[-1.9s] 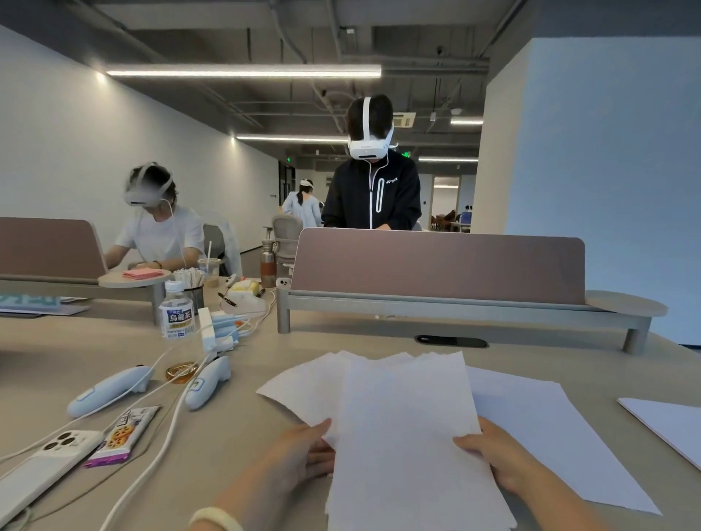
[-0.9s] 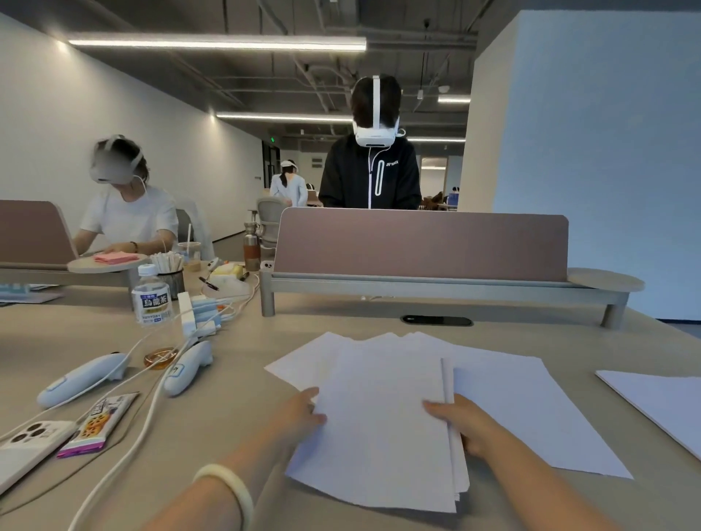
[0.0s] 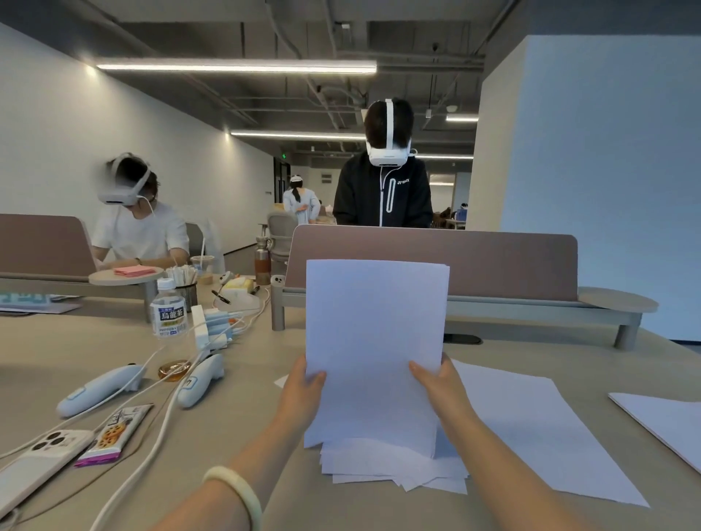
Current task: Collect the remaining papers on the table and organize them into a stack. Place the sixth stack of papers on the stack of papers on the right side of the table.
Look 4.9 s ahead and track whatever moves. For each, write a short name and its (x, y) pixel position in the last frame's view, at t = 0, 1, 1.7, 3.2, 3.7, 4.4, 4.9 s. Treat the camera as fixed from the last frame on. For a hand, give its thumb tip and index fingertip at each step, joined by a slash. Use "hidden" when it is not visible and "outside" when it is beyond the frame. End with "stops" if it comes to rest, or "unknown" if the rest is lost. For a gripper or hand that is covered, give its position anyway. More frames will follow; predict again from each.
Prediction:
sixth stack of white papers: (375, 353) (372, 340) (375, 338) outside outside (649, 417) (649, 417)
left hand: (322, 370)/(323, 351) (318, 384)/(326, 366) (321, 403)/(333, 388) outside outside (662, 436)/(617, 398) (437, 397)/(410, 364)
right hand: (409, 361)/(415, 345) (410, 375)/(416, 364) (421, 411)/(414, 397) outside outside outside (495, 413)/(503, 390)

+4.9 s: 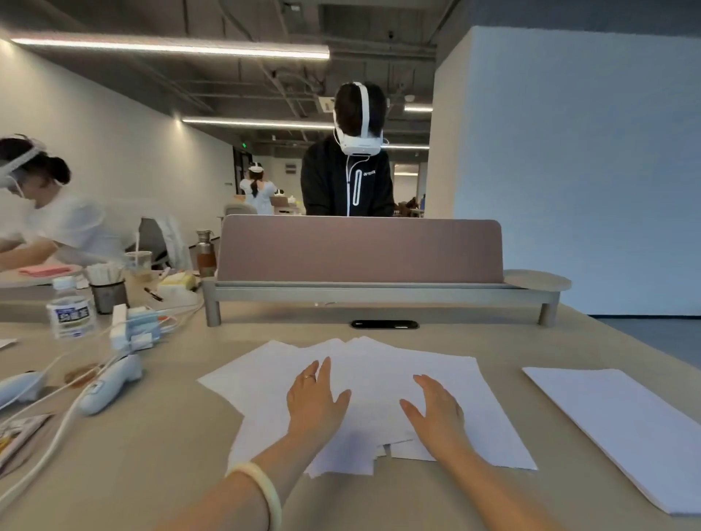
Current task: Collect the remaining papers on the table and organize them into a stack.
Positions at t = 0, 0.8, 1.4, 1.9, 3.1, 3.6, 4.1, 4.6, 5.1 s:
seventh stack of white papers: (340, 400) (292, 403) (284, 404) (278, 406) (262, 380) (262, 385) (266, 389) (250, 334) (242, 335)
left hand: (347, 383)/(324, 352) (249, 416)/(230, 401) (214, 429)/(214, 422) (212, 432)/(206, 421) (201, 416)/(199, 398) (182, 400)/(181, 388) (194, 396)/(200, 396) (207, 373)/(194, 350) (195, 366)/(191, 354)
right hand: (403, 394)/(415, 371) (313, 423)/(347, 389) (316, 419)/(344, 396) (327, 425)/(346, 398) (335, 390)/(328, 405) (355, 369)/(347, 370) (343, 334)/(314, 348) (296, 322)/(308, 304) (291, 339)/(297, 325)

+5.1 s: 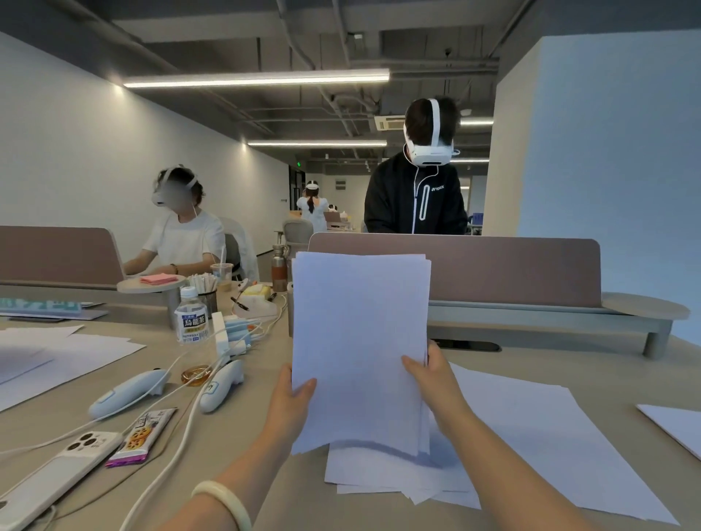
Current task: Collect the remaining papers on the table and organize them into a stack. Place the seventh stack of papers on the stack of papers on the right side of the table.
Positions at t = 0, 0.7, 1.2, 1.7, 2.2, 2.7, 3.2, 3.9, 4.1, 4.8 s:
seventh stack of white papers: (360, 350) (365, 357) (362, 348) (370, 349) (465, 368) outside outside outside outside outside
left hand: (315, 377)/(309, 364) (311, 395)/(310, 372) (308, 400)/(313, 381) (320, 413)/(331, 401) (422, 413)/(425, 397) (673, 484)/(685, 472) outside outside outside outside
right hand: (402, 357)/(407, 344) (401, 389)/(404, 374) (409, 407)/(406, 390) (425, 417)/(417, 405) (555, 434)/(544, 422) outside outside outside outside outside

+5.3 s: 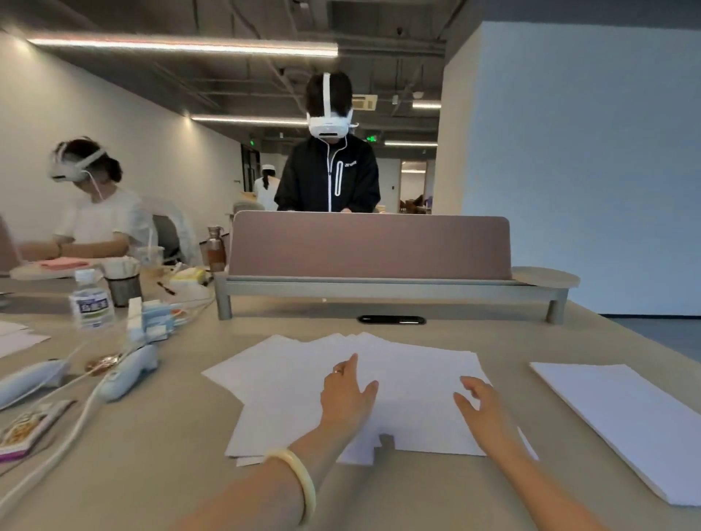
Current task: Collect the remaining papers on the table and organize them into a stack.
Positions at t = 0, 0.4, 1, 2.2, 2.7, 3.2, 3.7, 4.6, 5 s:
eighth stack of white papers: (334, 394) (334, 394) (312, 384) (324, 362) (322, 351) (297, 392) (301, 392) (295, 378) (307, 321)
left hand: (372, 376)/(351, 350) (263, 407)/(246, 384) (284, 427)/(280, 413) (245, 351)/(250, 342) (264, 355)/(257, 333) (228, 405)/(242, 392) (257, 408)/(266, 396) (242, 385)/(247, 357) (255, 341)/(252, 325)
right hand: (455, 396)/(457, 380) (370, 392)/(398, 376) (359, 361)/(379, 374) (362, 382)/(359, 357) (374, 336)/(355, 348) (359, 403)/(349, 393) (334, 397)/(332, 397) (376, 352)/(341, 370) (329, 334)/(345, 321)

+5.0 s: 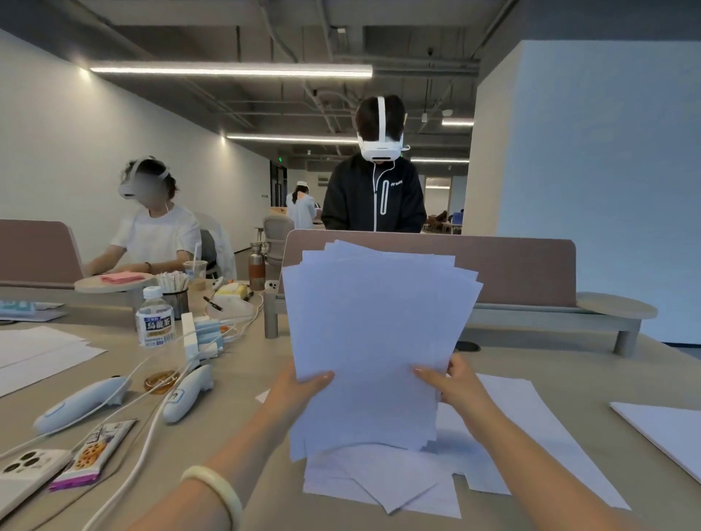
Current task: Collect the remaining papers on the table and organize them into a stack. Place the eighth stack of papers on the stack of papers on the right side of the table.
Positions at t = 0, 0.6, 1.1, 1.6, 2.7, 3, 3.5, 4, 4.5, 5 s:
eighth stack of white papers: (375, 348) (368, 361) (371, 354) (374, 359) (375, 354) (372, 352) (377, 346) (468, 344) (688, 435) outside
left hand: (334, 371)/(330, 353) (334, 364)/(315, 344) (333, 360)/(313, 347) (323, 368)/(319, 357) (322, 413)/(331, 395) (319, 412)/(327, 395) (326, 416)/(332, 396) (431, 406)/(432, 383) (661, 488)/(661, 451) outside
right hand: (411, 367)/(423, 352) (405, 363)/(422, 344) (407, 364)/(420, 349) (412, 375)/(423, 359) (418, 414)/(415, 388) (421, 418)/(417, 392) (438, 424)/(427, 403) (561, 431)/(542, 403) outside outside

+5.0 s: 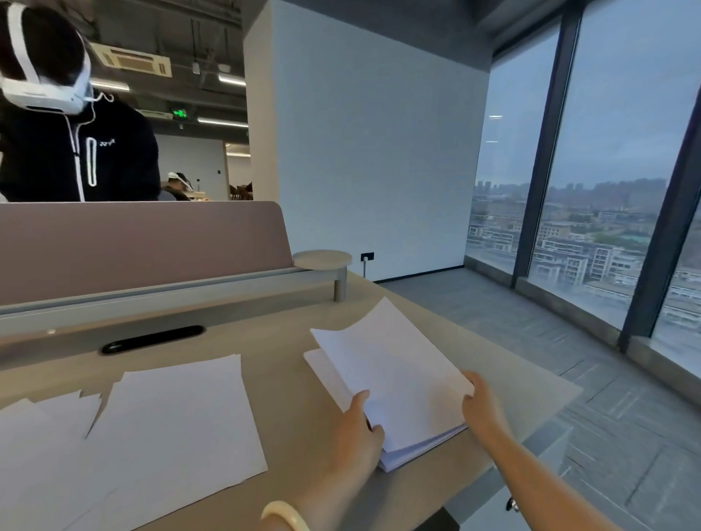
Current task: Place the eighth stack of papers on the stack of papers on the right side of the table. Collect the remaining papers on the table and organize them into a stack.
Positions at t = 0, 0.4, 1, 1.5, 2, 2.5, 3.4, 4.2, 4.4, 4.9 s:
eighth stack of white papers: (392, 378) (388, 390) (385, 393) (386, 393) (372, 376) stops
loose bunch of white papers: (33, 465) (33, 465) (33, 465) (33, 465) (33, 465) (33, 465) (46, 496) (69, 483) (68, 473) outside
left hand: (375, 423)/(368, 386) (387, 426)/(372, 392) (364, 415)/(346, 398) (381, 415)/(351, 397) (317, 400)/(297, 377) outside outside outside outside outside
right hand: (477, 401)/(459, 376) (476, 404)/(463, 377) (469, 399)/(467, 376) (470, 397)/(469, 377) (400, 379)/(409, 360) (182, 448)/(222, 414) outside outside/(37, 467) outside/(40, 462) outside/(51, 391)

